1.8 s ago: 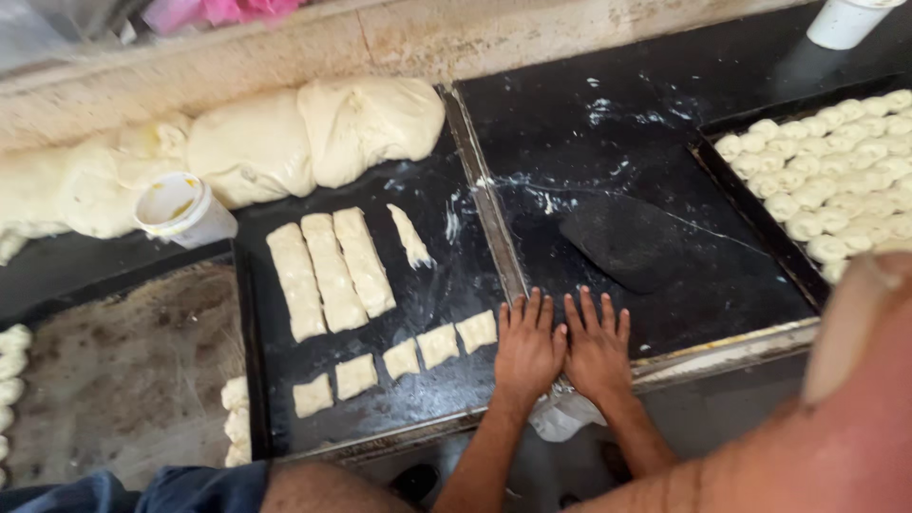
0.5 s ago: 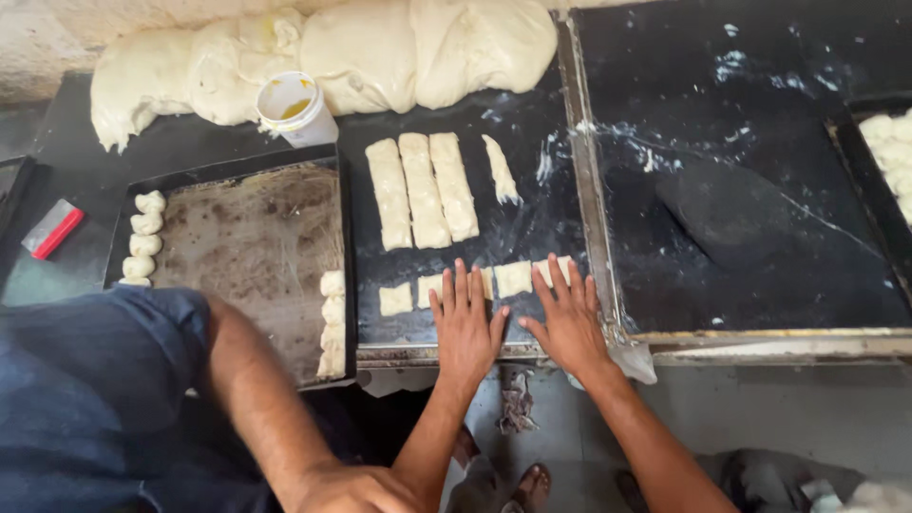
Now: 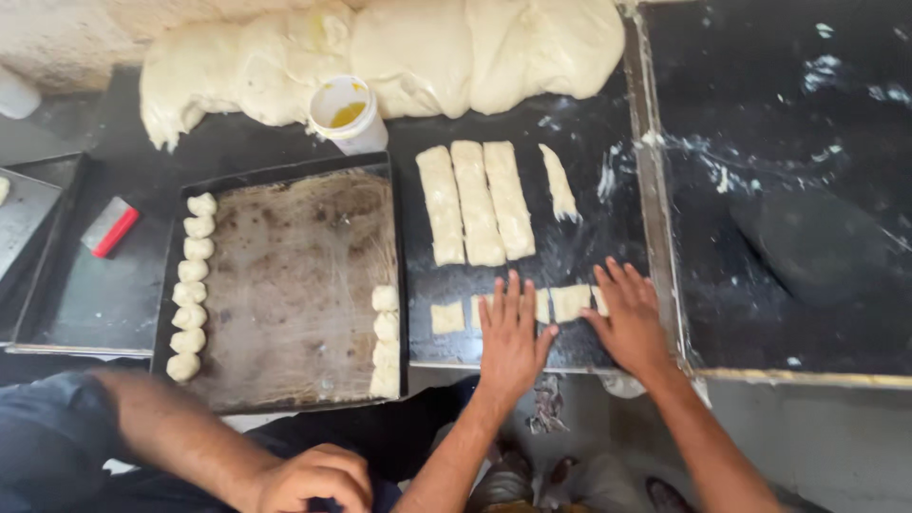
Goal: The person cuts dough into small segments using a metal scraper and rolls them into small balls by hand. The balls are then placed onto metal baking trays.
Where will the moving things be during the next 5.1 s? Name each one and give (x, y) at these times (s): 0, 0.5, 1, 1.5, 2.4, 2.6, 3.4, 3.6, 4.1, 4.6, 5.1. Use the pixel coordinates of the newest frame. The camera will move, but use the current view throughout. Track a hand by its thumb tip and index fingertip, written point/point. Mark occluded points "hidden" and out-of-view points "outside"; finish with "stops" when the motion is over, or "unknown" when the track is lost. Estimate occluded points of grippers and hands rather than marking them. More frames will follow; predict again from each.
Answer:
small dough piece: (601, 299) (585, 287) (529, 296) (509, 293) (518, 322) (522, 309) (508, 285) (505, 287) (447, 283) (376, 271) (376, 271)
small dough piece: (480, 309) (480, 309) (480, 309) (480, 309) (480, 309) (480, 309) (480, 309) (480, 309) (480, 309) (480, 309) (507, 308)
thin tapered dough scrap: (559, 182) (559, 182) (559, 182) (547, 165) (546, 175) stops
left hand: (555, 324)/(526, 279) (564, 293)/(554, 269) (539, 305)/(532, 291) (518, 306)/(504, 288) (524, 316)/(525, 293) (502, 310)/(525, 292) (506, 286)/(511, 268) (497, 287)/(504, 272) (407, 312)/(415, 293) (376, 329)/(389, 318) (479, 308)/(482, 295)
right hand: (582, 307)/(598, 266) (594, 303)/(602, 291) (595, 229)/(593, 221) (562, 207)/(558, 205) (529, 317)/(520, 300) (530, 330)/(517, 309) (511, 306)/(509, 286) (514, 309)/(507, 294) (452, 288)/(437, 273) (428, 247)/(427, 233) (510, 310)/(513, 293)

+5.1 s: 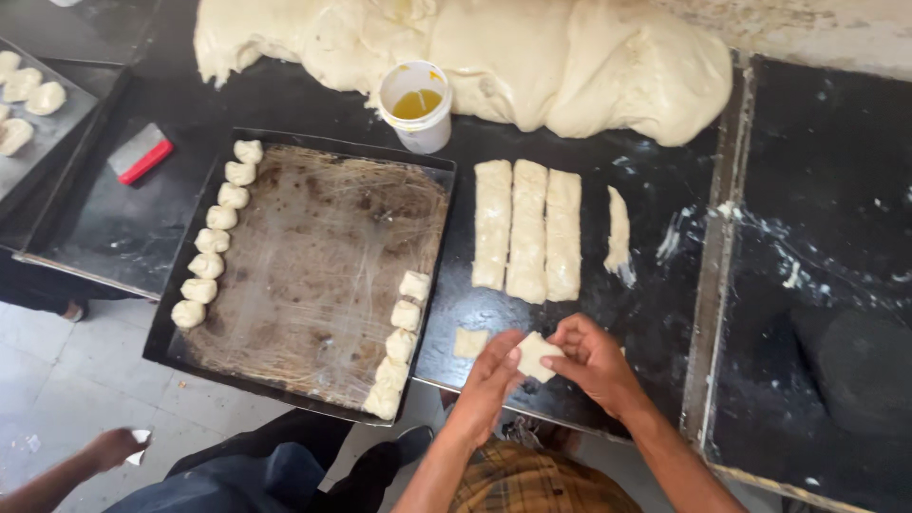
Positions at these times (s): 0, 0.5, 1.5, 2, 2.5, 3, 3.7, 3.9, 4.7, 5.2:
small dough piece: (537, 356) (553, 357) (557, 356) (559, 377) (549, 365) (529, 360) (423, 265) stops
small dough piece: (470, 342) (470, 342) (470, 342) (470, 342) (470, 342) (470, 342) (470, 342) (469, 345) (523, 365) (541, 330)
left hand: (512, 355)/(516, 340) (553, 350)/(549, 332) (546, 356)/(563, 337) (565, 396)/(572, 372) (531, 362)/(551, 356) (497, 343)/(528, 343) (401, 331)/(420, 325) (418, 329)/(432, 322) (525, 361)/(529, 343) (540, 334)/(544, 309)
right hand: (544, 366)/(551, 348) (601, 262)/(599, 256) (563, 388)/(559, 363) (580, 373)/(571, 350) (548, 410)/(542, 388) (532, 375)/(514, 339) (456, 247)/(456, 235) (476, 345)/(477, 330) (614, 251)/(614, 248) (625, 316)/(614, 287)

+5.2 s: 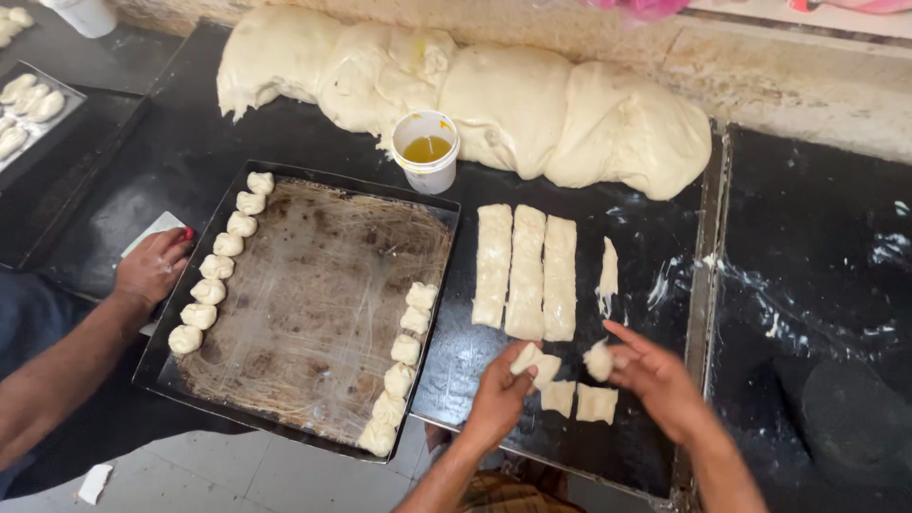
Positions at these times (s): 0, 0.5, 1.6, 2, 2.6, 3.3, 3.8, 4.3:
small dough piece: (536, 365) (553, 422) (542, 402) (532, 400) (433, 269) stops
small dough piece: (557, 398) (557, 398) (557, 398) (557, 398) (557, 398) (572, 404) (519, 388) (514, 373)
left hand: (535, 369)/(539, 345) (550, 429)/(548, 375) (534, 401)/(549, 379) (511, 411)/(535, 384) (426, 368)/(431, 346) (537, 386)/(535, 371) (516, 393)/(518, 382) (517, 373)/(519, 365)
right hand: (616, 357)/(606, 328) (562, 403)/(554, 390) (543, 433)/(541, 406) (529, 393)/(522, 353) (430, 270)/(421, 254) (575, 421)/(581, 404) (629, 277)/(632, 268) (614, 308)/(611, 306)

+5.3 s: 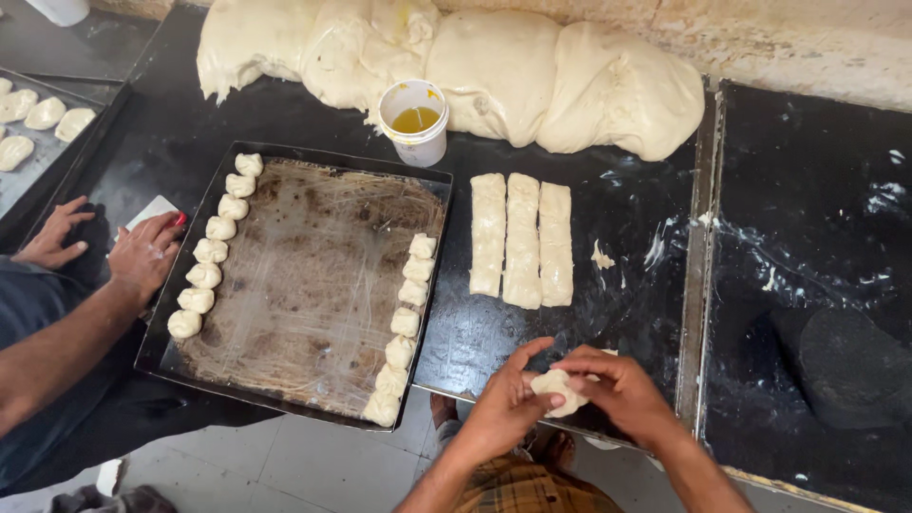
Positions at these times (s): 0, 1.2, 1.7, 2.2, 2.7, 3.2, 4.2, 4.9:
small dough piece: (559, 392) (524, 365) (489, 344) (430, 215) stops
small dough piece: (608, 355) (608, 355) (608, 355) (608, 355) (591, 361) (576, 388) (559, 367) (575, 372)
left hand: (556, 398)/(549, 345) (511, 366)/(526, 350) (465, 332)/(496, 322) (392, 327)/(396, 308) (481, 325)/(496, 322) (575, 383)/(581, 381) (547, 371)/(559, 356) (562, 375)/(576, 368)
right hand: (568, 385)/(552, 373) (532, 412)/(527, 377) (512, 341)/(496, 317) (440, 217)/(430, 206) (599, 341)/(599, 325) (592, 398)/(597, 382) (574, 381)/(571, 363) (580, 398)/(577, 383)

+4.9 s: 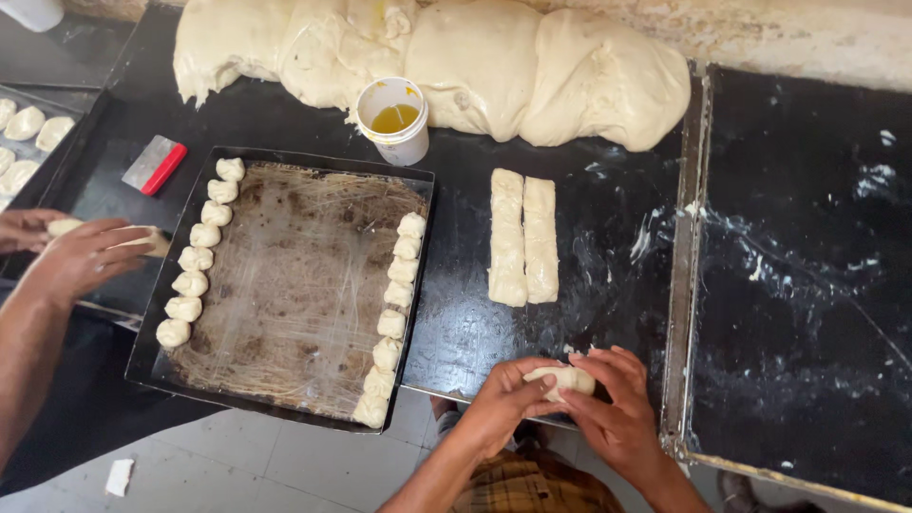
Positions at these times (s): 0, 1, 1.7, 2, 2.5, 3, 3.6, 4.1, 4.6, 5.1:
small dough piece: (561, 380) (518, 363) (431, 206) (419, 206) stops
long flat dough strip: (540, 239) (540, 239) (540, 239) (540, 239) (558, 242) (503, 329) (499, 373) (656, 373) (693, 365) (674, 368)
left hand: (550, 382)/(565, 375) (514, 368)/(532, 350) (376, 313)/(393, 299) (374, 327)/(391, 319) (422, 332)/(438, 329) (452, 323)/(497, 323) (437, 380)/(467, 358) (548, 353)/(572, 356) (544, 311)/(585, 332) (544, 356)/(535, 331)
right hand: (568, 406)/(564, 391) (523, 376)/(527, 350) (437, 214)/(424, 195) (436, 198)/(427, 177) (552, 204)/(560, 187) (488, 403)/(488, 353) (560, 350)/(568, 337) (779, 405)/(769, 391) (803, 394)/(832, 370) (710, 417)/(750, 366)

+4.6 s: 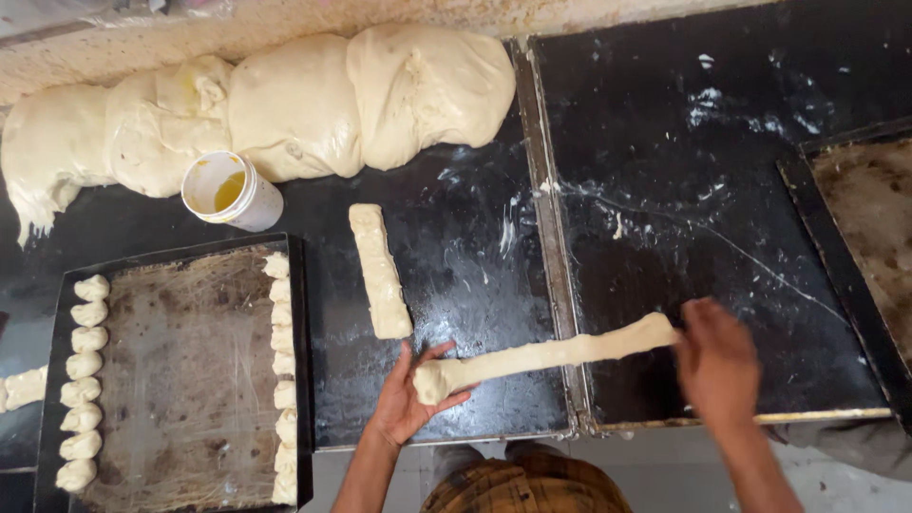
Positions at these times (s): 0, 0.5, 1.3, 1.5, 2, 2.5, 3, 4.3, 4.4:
long flat dough strip: (549, 355) (533, 364) (469, 385) (473, 392) (464, 384) (445, 387) stops
left hand: (402, 345)/(453, 349) (426, 383)/(415, 359) (354, 401)/(347, 398) (348, 403)/(335, 376) (344, 403)/(343, 384) (349, 405)/(343, 383) (350, 404)/(343, 379) (331, 402)/(321, 379) (330, 401)/(324, 381)
right hand: (667, 342)/(686, 311) (583, 397)/(606, 336) (362, 460)/(381, 387) (346, 467)/(365, 399) (343, 478)/(348, 393) (340, 352)/(345, 292) (344, 374)/(353, 312) (392, 435)/(388, 363) (382, 432)/(379, 364)

